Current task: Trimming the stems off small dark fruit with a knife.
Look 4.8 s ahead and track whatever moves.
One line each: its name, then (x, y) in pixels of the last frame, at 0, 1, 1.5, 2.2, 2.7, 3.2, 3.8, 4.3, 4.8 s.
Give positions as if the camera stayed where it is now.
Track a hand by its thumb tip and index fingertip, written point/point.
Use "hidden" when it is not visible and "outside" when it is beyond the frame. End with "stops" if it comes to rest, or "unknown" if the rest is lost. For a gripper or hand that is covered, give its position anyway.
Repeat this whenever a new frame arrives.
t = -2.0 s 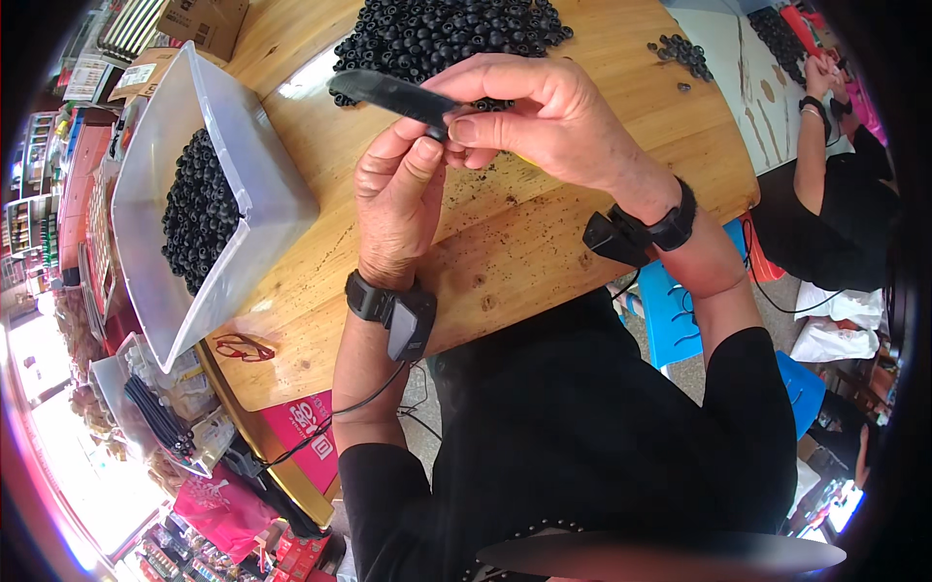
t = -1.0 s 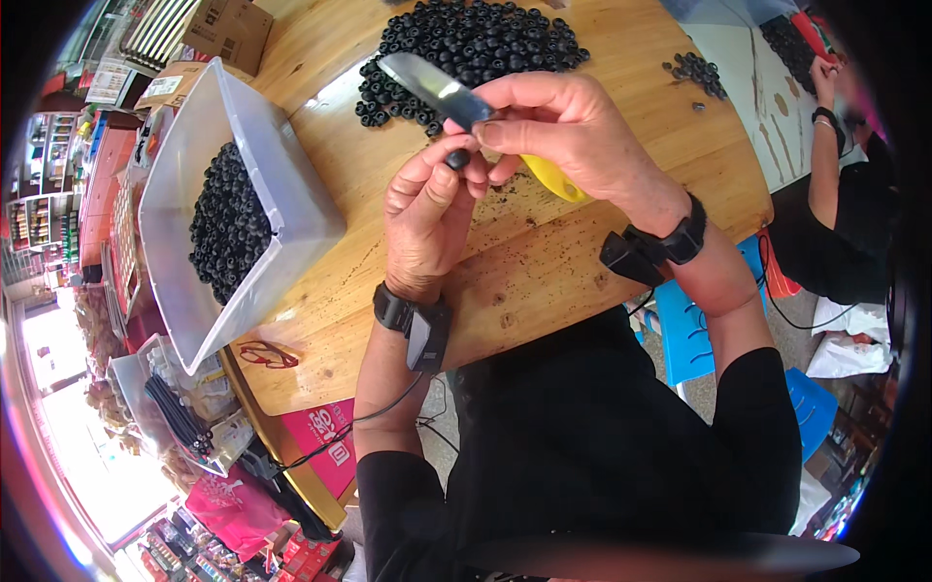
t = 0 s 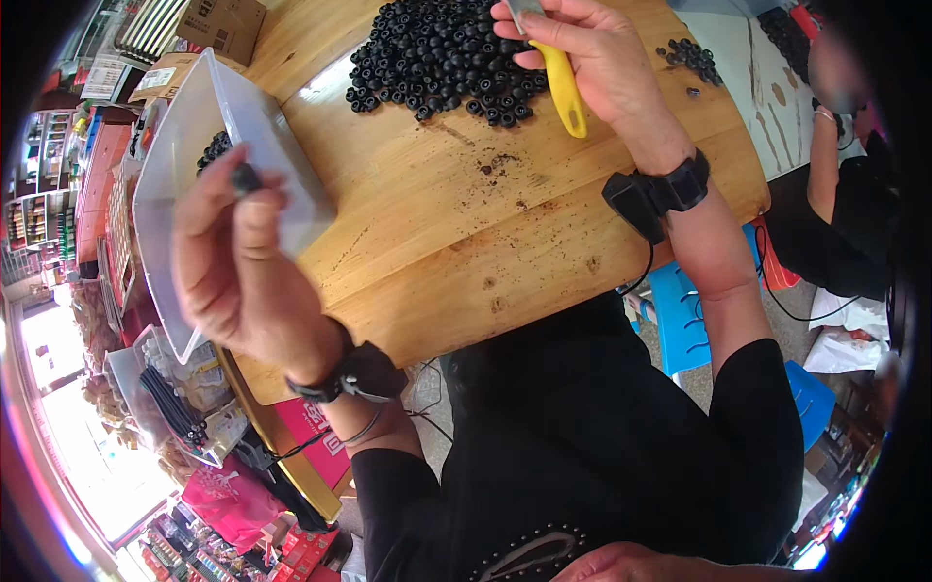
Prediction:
yellow-handled knife: (536, 29) (564, 31) (493, 74) (456, 114) (433, 114) (434, 110) (465, 99) (459, 117) (462, 102)
small dark round fruit: hidden hidden (443, 113) (430, 123) (421, 130) (423, 140) (453, 134) (442, 134) (455, 136)
left hand: (247, 188)/(224, 156) (492, 124)/(487, 109) (436, 126)/(444, 98) (463, 142)/(461, 122) (421, 144)/(432, 131) (422, 145)/(432, 139) (457, 145)/(457, 127) (451, 143)/(447, 119) (458, 149)/(453, 121)
right hand: (528, 12)/(508, 1) outside (493, 83)/(464, 59) (471, 127)/(441, 108) (451, 134)/(430, 118) (446, 127)/(425, 113) (463, 112)/(438, 102) (464, 129)/(435, 113) (469, 114)/(445, 100)

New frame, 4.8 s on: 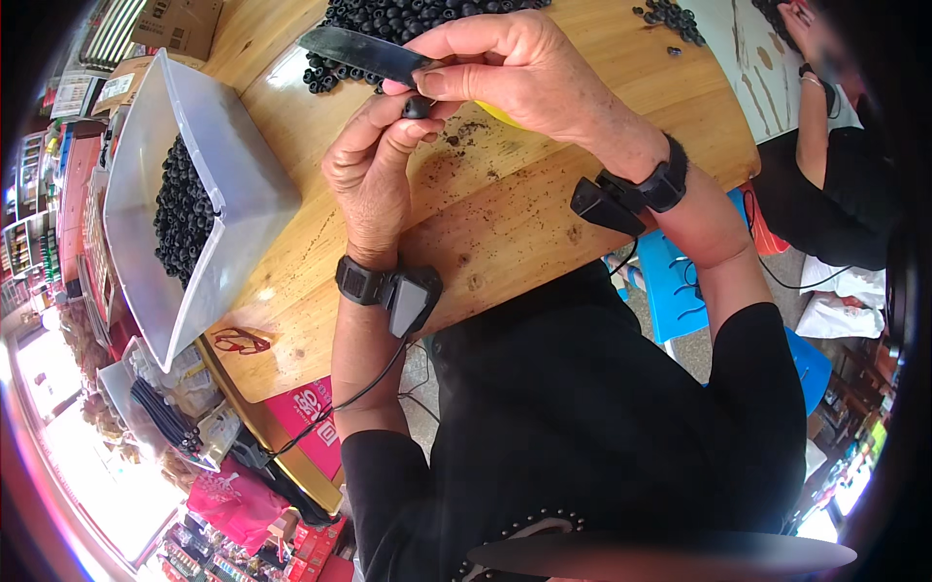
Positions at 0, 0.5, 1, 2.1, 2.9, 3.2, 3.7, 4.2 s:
yellow-handled knife: (419, 70) (411, 85) (420, 78) (426, 70) (412, 91) (410, 91) (417, 66) (428, 53)
right hand: (427, 82)/(401, 70) (424, 95)/(394, 78) (432, 95)/(402, 79) (442, 86)/(410, 61) (424, 105)/(399, 91) (420, 99)/(391, 84) (422, 80)/(399, 75) (430, 61)/(400, 56)

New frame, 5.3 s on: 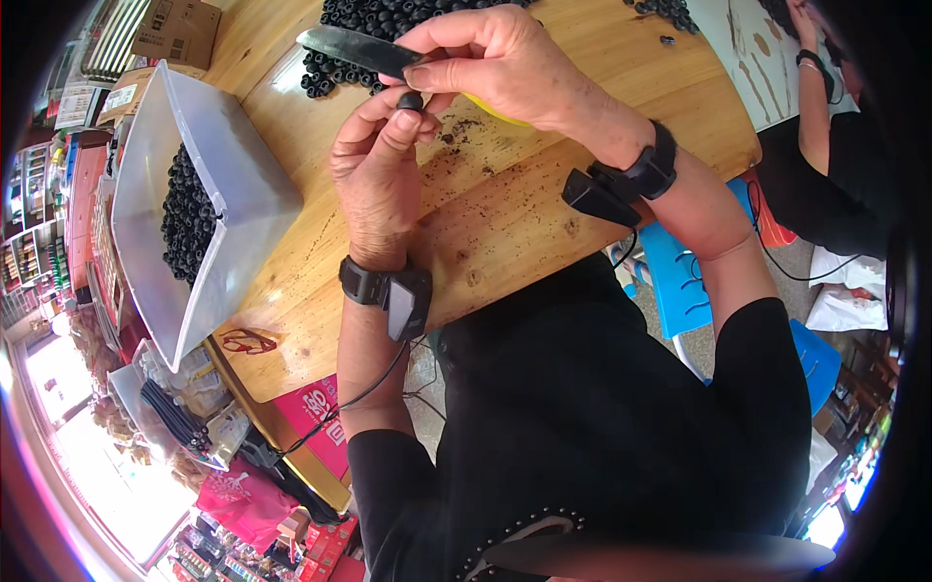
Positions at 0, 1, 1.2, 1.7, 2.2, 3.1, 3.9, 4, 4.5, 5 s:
yellow-handled knife: (415, 67) (430, 39) (450, 15) (412, 66) (420, 54) (405, 77) (407, 74) (407, 76) (420, 53) (404, 77)
small dark round fruit: (409, 102) (389, 101) (384, 99) (393, 89) (381, 93) (396, 92) (400, 91) (402, 92) (398, 92) (406, 93)
left hand: (405, 117)/(406, 91) (373, 113)/(399, 82) (372, 114)/(389, 81) (386, 109)/(379, 78) (375, 111)/(367, 77) (388, 109)/(375, 83) (391, 107)/(383, 81) (394, 108)/(389, 84) (386, 104)/(390, 75) (384, 105)/(396, 76)
right hand: (413, 80)/(392, 73) (428, 47)/(403, 35) (439, 17)/(415, 6) (418, 82)/(386, 64) (425, 66)/(397, 48) (417, 82)/(393, 68) (416, 85)/(394, 67) (417, 85)/(399, 70) (424, 70)/(398, 55) (419, 87)/(386, 73)

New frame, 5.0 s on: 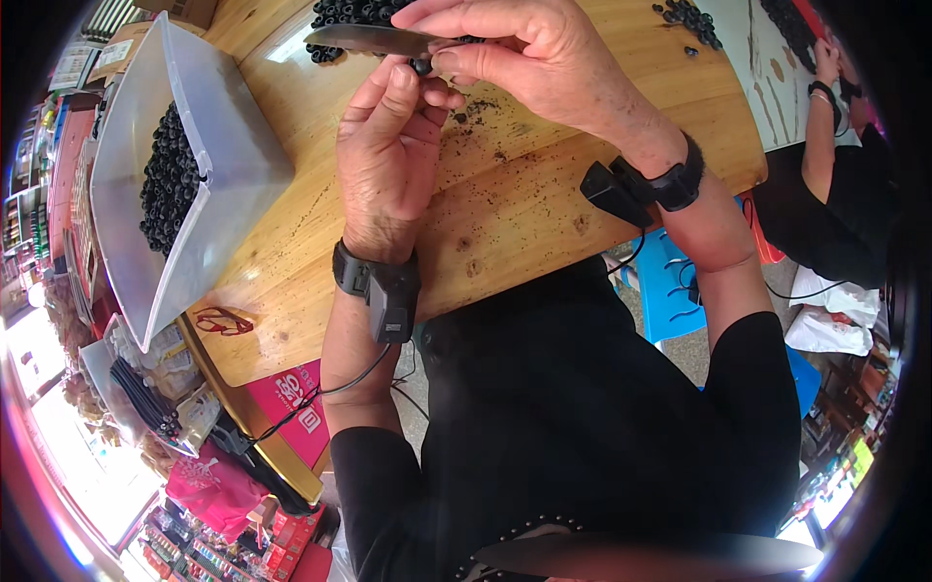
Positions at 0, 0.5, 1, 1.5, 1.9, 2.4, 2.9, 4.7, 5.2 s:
yellow-handled knife: (427, 45) (416, 44) (435, 34) (429, 44) (427, 50) (437, 45) (431, 59) outside outside
small dark round fruit: (421, 65) (419, 75) (415, 69) (419, 72) (419, 76) (423, 78) (418, 84) hidden hidden
left hand: (396, 75)/(411, 47) (412, 91)/(414, 54) (417, 93)/(405, 39) (420, 90)/(415, 50) (422, 89)/(419, 57) (424, 97)/(413, 65) (425, 102)/(420, 74) (301, 105)/(293, 85) (487, 66)/(486, 49)
right hand: (441, 58)/(408, 38) (439, 52)/(414, 35) (443, 41)/(415, 30) (445, 44)/(411, 21) (443, 63)/(410, 47) (449, 55)/(424, 49) (437, 65)/(414, 61) outside outside

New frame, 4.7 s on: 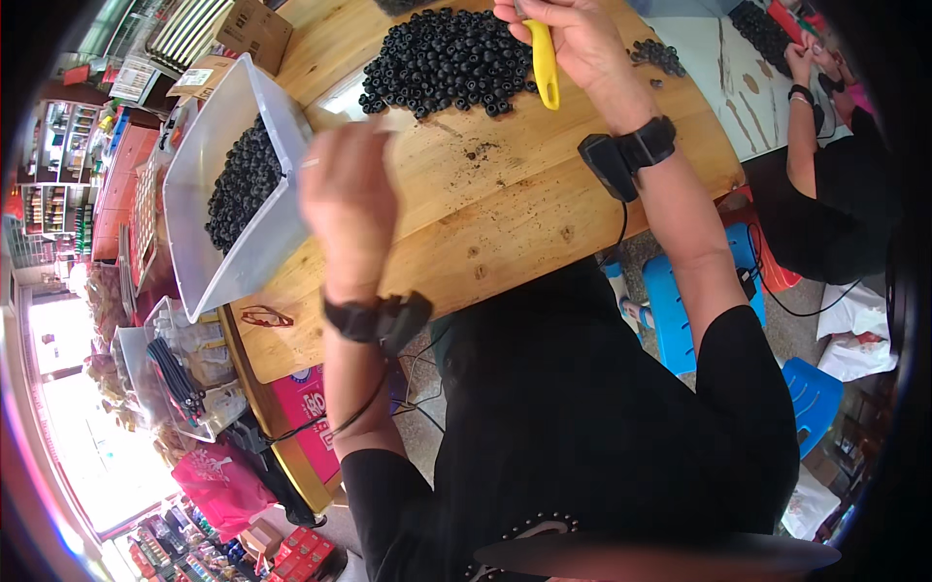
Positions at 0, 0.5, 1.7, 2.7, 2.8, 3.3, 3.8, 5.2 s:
yellow-handled knife: (536, 23) (544, 54) (452, 66) (444, 88) (444, 90) (441, 84) (433, 97) (437, 105)
small dark round fruit: hidden hidden (426, 102) (416, 103) (414, 104) (430, 112) (428, 112) (431, 120)
left hand: (358, 137)/(354, 121) (497, 119)/(496, 104) (440, 110)/(422, 90) (421, 113)/(409, 90) (422, 112)/(406, 89) (436, 126)/(419, 98) stops
right hand: outside (537, 38)/(521, 29) (455, 67)/(434, 60) (451, 100)/(431, 89) (451, 99)/(430, 89) (447, 91)/(423, 80) (445, 105)/(420, 93) (449, 109)/(426, 95)

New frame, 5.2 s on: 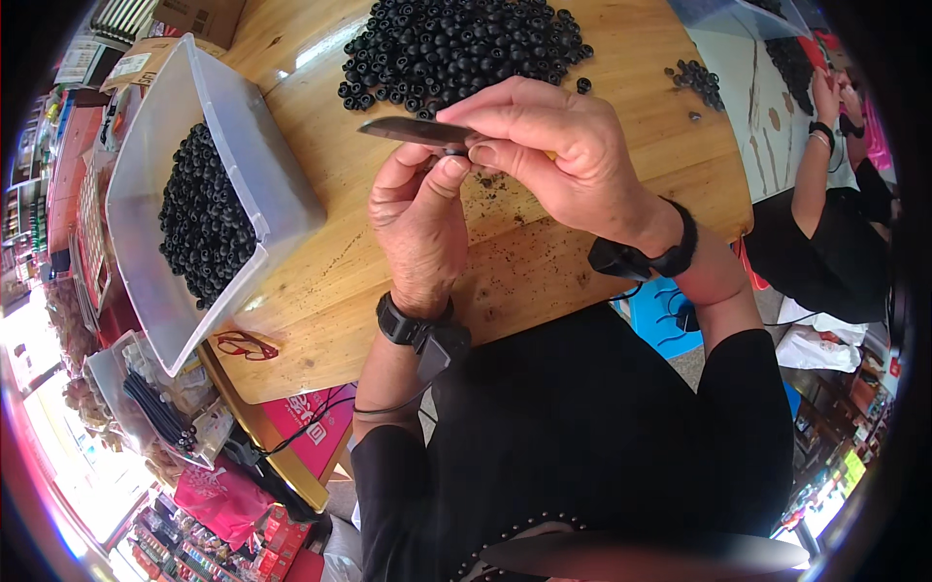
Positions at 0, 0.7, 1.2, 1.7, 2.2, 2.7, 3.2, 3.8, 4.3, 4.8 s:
yellow-handled knife: (469, 138) (474, 126) (499, 104) (522, 70) (593, 70) (578, 67) (569, 43) (559, 40) (563, 75) (723, 176)
small dark round fruit: hidden hidden hidden (503, 137) (503, 137) (498, 136) (492, 136) (499, 166) (493, 148) (670, 99)
left hand: (454, 166)/(437, 128) (468, 164)/(450, 129) (450, 164)/(451, 117) (447, 167)/(448, 123) (204, 204)/(180, 193) (503, 143)/(510, 125) (491, 153)/(503, 122) (474, 179)/(516, 143) (464, 162)/(510, 131) (673, 111)/(672, 91)
right hand: (482, 143)/(456, 123) (487, 131)/(466, 112) (501, 120)/(475, 100) (532, 81)/(504, 57) (582, 29)/(560, 5) (561, 26)/(541, 14) (558, 30)/(538, 21) (549, 35)/(530, 24) (560, 74)/(533, 59) (730, 171)/(721, 145)

